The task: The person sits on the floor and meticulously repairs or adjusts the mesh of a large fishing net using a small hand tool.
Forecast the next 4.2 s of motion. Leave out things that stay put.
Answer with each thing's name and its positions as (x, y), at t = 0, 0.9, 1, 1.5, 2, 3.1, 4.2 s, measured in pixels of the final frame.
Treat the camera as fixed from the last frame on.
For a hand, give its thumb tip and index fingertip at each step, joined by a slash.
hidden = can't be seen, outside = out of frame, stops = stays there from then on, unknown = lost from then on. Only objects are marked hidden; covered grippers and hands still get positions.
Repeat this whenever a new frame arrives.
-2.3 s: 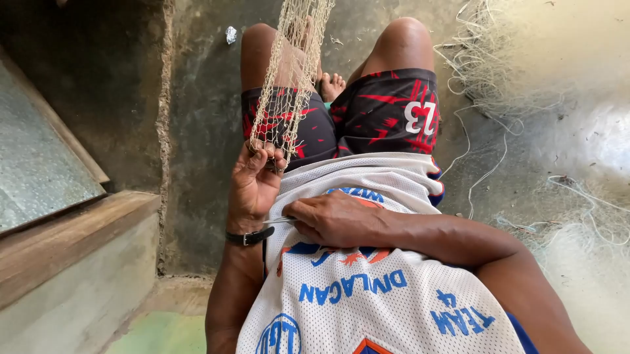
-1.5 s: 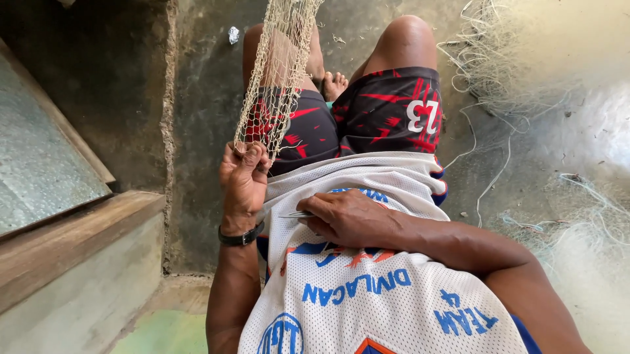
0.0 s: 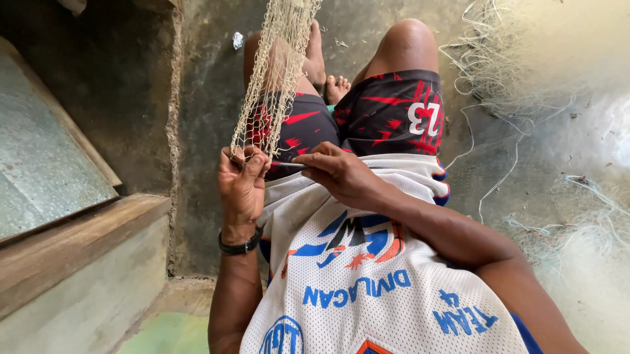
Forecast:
beige fishing net: (276, 77) (274, 79) (273, 79) (283, 84) (286, 84) (273, 76) (282, 82)
slim gray netting needle: (289, 164) (302, 160) (329, 154) (284, 140) (285, 144) (262, 262) (281, 153)
left hand: (261, 156)/(242, 158) (254, 156)/(242, 157) (252, 156)/(240, 157) (262, 167)/(253, 164) (265, 167)/(258, 167) (270, 168)/(250, 160) (242, 153)/(249, 153)
right hand: (304, 171)/(293, 157) (313, 169)/(304, 159) (333, 171)/(326, 163) (271, 151)/(276, 158) (272, 148)/(275, 159) (282, 274)/(246, 260) (296, 153)/(287, 147)

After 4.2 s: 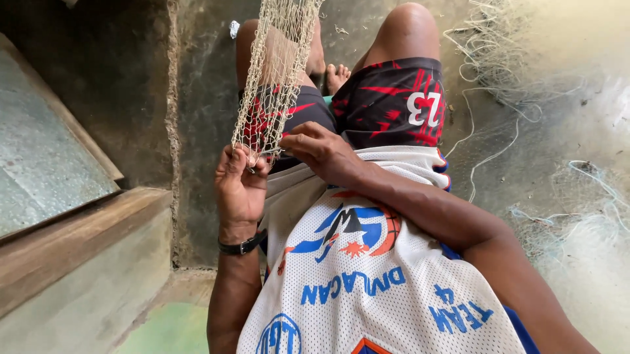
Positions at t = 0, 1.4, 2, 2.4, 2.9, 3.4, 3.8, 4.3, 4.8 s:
beige fishing net: (275, 77) (287, 68) (284, 72) (284, 74) stops
slim gray netting needle: (276, 149) (252, 166) (332, 143) (293, 145) (288, 146) (287, 147) (290, 145) (288, 146) (285, 148)
left hand: (235, 150)/(243, 150) (265, 146)/(265, 148) (262, 146)/(263, 145) (259, 147)/(262, 146) (257, 147)/(259, 145) (259, 148)/(262, 146) stops
right hand: (291, 149)/(281, 143) (267, 166)/(257, 157) (331, 145)/(318, 135) (317, 146)/(300, 144) (310, 140)/(295, 136) (309, 140)/(295, 137) (312, 138)/(297, 135) (309, 140)/(294, 137) (307, 142)/(293, 139)

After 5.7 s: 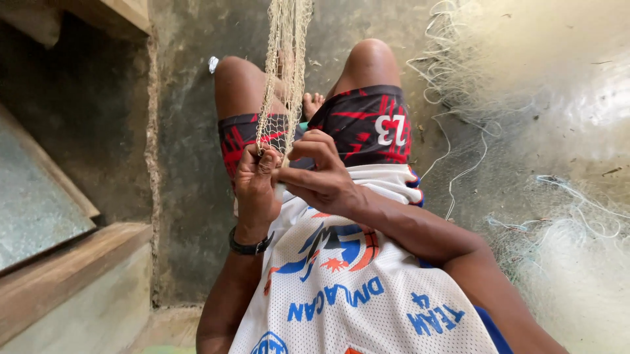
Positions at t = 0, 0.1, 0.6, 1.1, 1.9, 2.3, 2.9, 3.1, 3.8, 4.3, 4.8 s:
beige fishing net: (283, 79) (287, 72) (295, 84) (287, 93) (276, 95) (270, 94) (271, 94) (271, 94) (260, 99) stops
slim gray netting needle: (283, 165) (305, 169) (341, 139) (307, 171) (287, 207) (286, 201) (286, 217) (287, 217) (293, 198) (286, 222) (294, 183)
left hand: (268, 154)/(268, 153) (273, 146)/(272, 146) (281, 140)/(283, 143) (283, 144)/(285, 147) (269, 142)/(274, 146) (259, 145)/(265, 149) (259, 150)/(264, 157) (258, 151)/(263, 157) (242, 156)/(247, 158) (241, 156)/(246, 158) (231, 166)/(235, 159)
right hand: (283, 184)/(276, 175) (314, 197)/(308, 188) (331, 151)/(326, 146) (305, 180)/(303, 183) (291, 212)/(283, 210) (293, 205)/(285, 201) (289, 221)/(282, 217) (291, 220)/(284, 217) (292, 203)/(284, 200) (289, 223)/(286, 218) (287, 192)/(281, 188)

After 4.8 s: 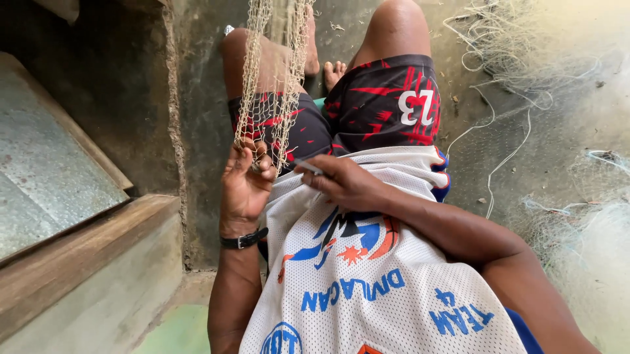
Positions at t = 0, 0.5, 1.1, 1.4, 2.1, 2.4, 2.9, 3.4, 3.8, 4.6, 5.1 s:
beige fishing net: (272, 77) (305, 59) (350, 46) (350, 49) (351, 52) (349, 56) (353, 56) (352, 56) (352, 50) (347, 53) (348, 30)
slim gray netting needle: (310, 168) (349, 111) (409, 101) (408, 100) (398, 104) (398, 108) (381, 137) (370, 135) (333, 141) (323, 80) (225, 70)
left hand: (246, 149)/(250, 141) (289, 138)/(284, 130) (323, 121)/(322, 110) (326, 121)/(322, 117) (333, 128)/(329, 129) (335, 128)/(337, 128) (339, 127)/(343, 124) (339, 124)/(343, 123) (340, 127)/(342, 125) (347, 136)/(344, 129) (359, 147)/(356, 117)
right hand: (303, 178)/(297, 174) (326, 115)/(327, 109) (383, 99)/(396, 87) (377, 108)/(396, 88) (372, 116)/(393, 90) (403, 122)/(393, 108) (400, 147)/(390, 137) (383, 143)/(379, 135) (350, 143)/(342, 132) (352, 57)/(327, 55) (254, 96)/(240, 68)

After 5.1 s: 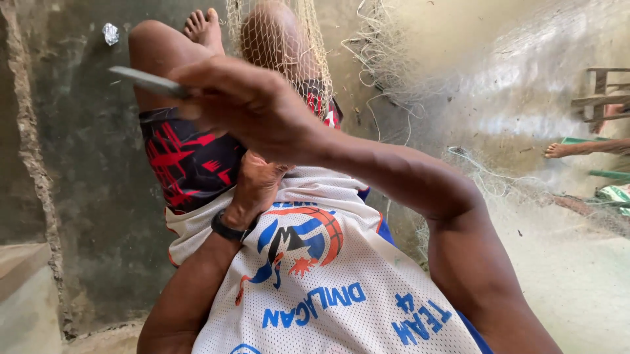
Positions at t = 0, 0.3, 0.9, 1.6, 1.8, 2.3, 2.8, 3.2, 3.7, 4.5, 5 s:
beige fishing net: (281, 44) (290, 47) (281, 77) (282, 74) (282, 77) (282, 78) (283, 81) (283, 85) stops
slim gray netting needle: (153, 83) (170, 98) (301, 113) (285, 175) (313, 145) (364, 114) (345, 145) (366, 132) (358, 146) (373, 127) (372, 129)
left hand: (300, 162)/(292, 132) (283, 141)/(284, 143) (280, 143)/(281, 144) (277, 144)/(281, 143) (279, 144)/(282, 143) (283, 147)/(285, 143) (299, 167)/(291, 146) (292, 156)/(290, 147) (281, 149)/(282, 146) (288, 161)/(285, 148) (289, 158)/(293, 149)
right hand: (192, 114)/(174, 81) (199, 92)/(180, 79) (310, 110)/(299, 112) (291, 176)/(277, 162) (326, 163)/(318, 145) (348, 127)/(344, 116) (343, 153)/(344, 154) (346, 146)/(346, 148) (341, 161)/(341, 167) (348, 132)/(347, 138) (349, 135)/(345, 136)

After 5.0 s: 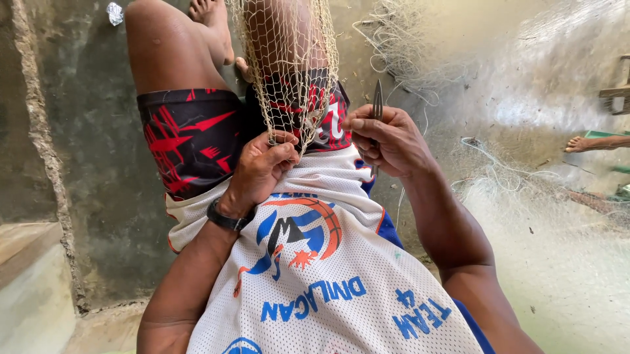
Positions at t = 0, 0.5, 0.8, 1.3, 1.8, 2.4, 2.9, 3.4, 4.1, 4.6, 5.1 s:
slim gray netting needle: (377, 116) (368, 124) (369, 127) (373, 124) (286, 187) (319, 153) (311, 135) (300, 146) (297, 150) (306, 162) (355, 196)
right hand: (353, 122)/(348, 123) (345, 124)/(341, 125) (346, 129)/(342, 131) (352, 122)/(349, 126) (302, 201)/(279, 191) (337, 162)/(324, 142) (337, 133)/(323, 130) (319, 144)/(302, 137) (319, 144)/(306, 137) (306, 195)/(299, 192) (355, 187)/(340, 183)

